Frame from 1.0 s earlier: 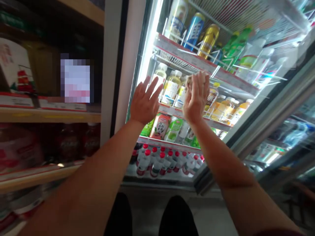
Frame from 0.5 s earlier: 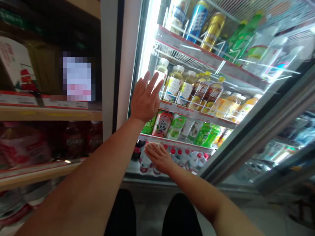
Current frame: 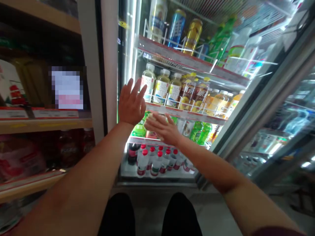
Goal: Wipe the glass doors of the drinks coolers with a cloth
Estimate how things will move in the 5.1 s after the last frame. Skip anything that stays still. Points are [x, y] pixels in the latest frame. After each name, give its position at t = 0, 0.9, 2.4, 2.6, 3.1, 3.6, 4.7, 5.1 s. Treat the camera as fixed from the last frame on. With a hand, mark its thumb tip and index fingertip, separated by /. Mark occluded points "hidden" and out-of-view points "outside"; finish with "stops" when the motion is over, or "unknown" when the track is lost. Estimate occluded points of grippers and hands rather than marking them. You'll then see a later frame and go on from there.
crumpled beige cloth: [155, 121] [174, 66] [181, 94] [211, 48] [199, 94] [173, 156] [241, 39] [237, 64]
right hand: [156, 130]/[145, 125] [170, 78]/[167, 56] [184, 103]/[172, 96] [206, 59]/[203, 43] [193, 105]/[191, 92] [174, 163]/[166, 159] [238, 45]/[245, 30] [234, 72]/[242, 57]

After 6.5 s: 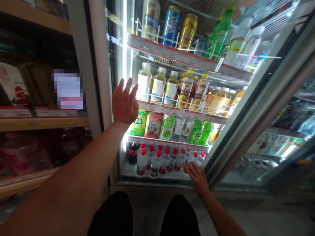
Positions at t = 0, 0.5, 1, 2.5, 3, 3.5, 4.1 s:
crumpled beige cloth: [191, 168] [201, 133] [211, 31] [139, 96] [140, 97] [139, 98] [129, 150]
left hand: [136, 100]/[137, 85] [135, 101]/[139, 85] [134, 101]/[138, 86] [140, 107]/[139, 88] [140, 108]/[138, 88] [141, 108]/[140, 90] [130, 154]/[130, 142]
right hand: [194, 174]/[185, 166] [199, 138]/[199, 129] [209, 39]/[211, 13] unknown

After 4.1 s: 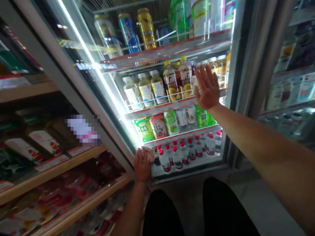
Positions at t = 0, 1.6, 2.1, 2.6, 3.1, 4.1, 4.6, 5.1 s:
crumpled beige cloth: [147, 155] hidden [153, 111] [159, 154] [132, 121] [169, 100] [176, 140] [155, 70]

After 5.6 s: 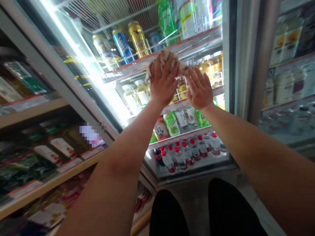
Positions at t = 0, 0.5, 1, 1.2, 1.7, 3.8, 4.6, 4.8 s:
crumpled beige cloth: [165, 64] [179, 115] [180, 137] [171, 115] [127, 52] hidden [175, 161] [184, 157]
left hand: [179, 79]/[180, 61] [184, 125]/[189, 115] [179, 144]/[188, 143] [173, 125]/[181, 118] [143, 64]/[134, 45] unknown

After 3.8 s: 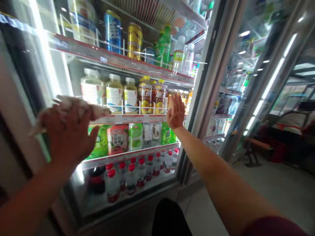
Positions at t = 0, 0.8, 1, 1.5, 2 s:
crumpled beige cloth: hidden [126, 186] [138, 180] [154, 157] [126, 110]

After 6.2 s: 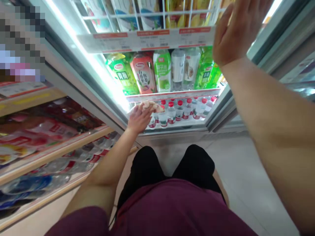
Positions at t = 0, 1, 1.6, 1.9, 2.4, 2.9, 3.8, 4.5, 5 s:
crumpled beige cloth: [148, 108] [159, 113] [97, 18] [164, 66] [145, 96] [138, 19] [104, 6] [169, 92] outside
left hand: [151, 117]/[154, 110] [161, 119]/[166, 115] [125, 52]/[110, 18] [170, 83]/[176, 69] [148, 105]/[152, 99] [155, 53]/[150, 24] [133, 47]/[127, 5] [167, 102]/[175, 96] [156, 29]/outside
right hand: [234, 2]/outside [227, 12]/outside [223, 16]/outside [223, 17]/outside [221, 19]/outside [221, 18]/outside [223, 14]/outside [222, 15]/outside [210, 32]/outside

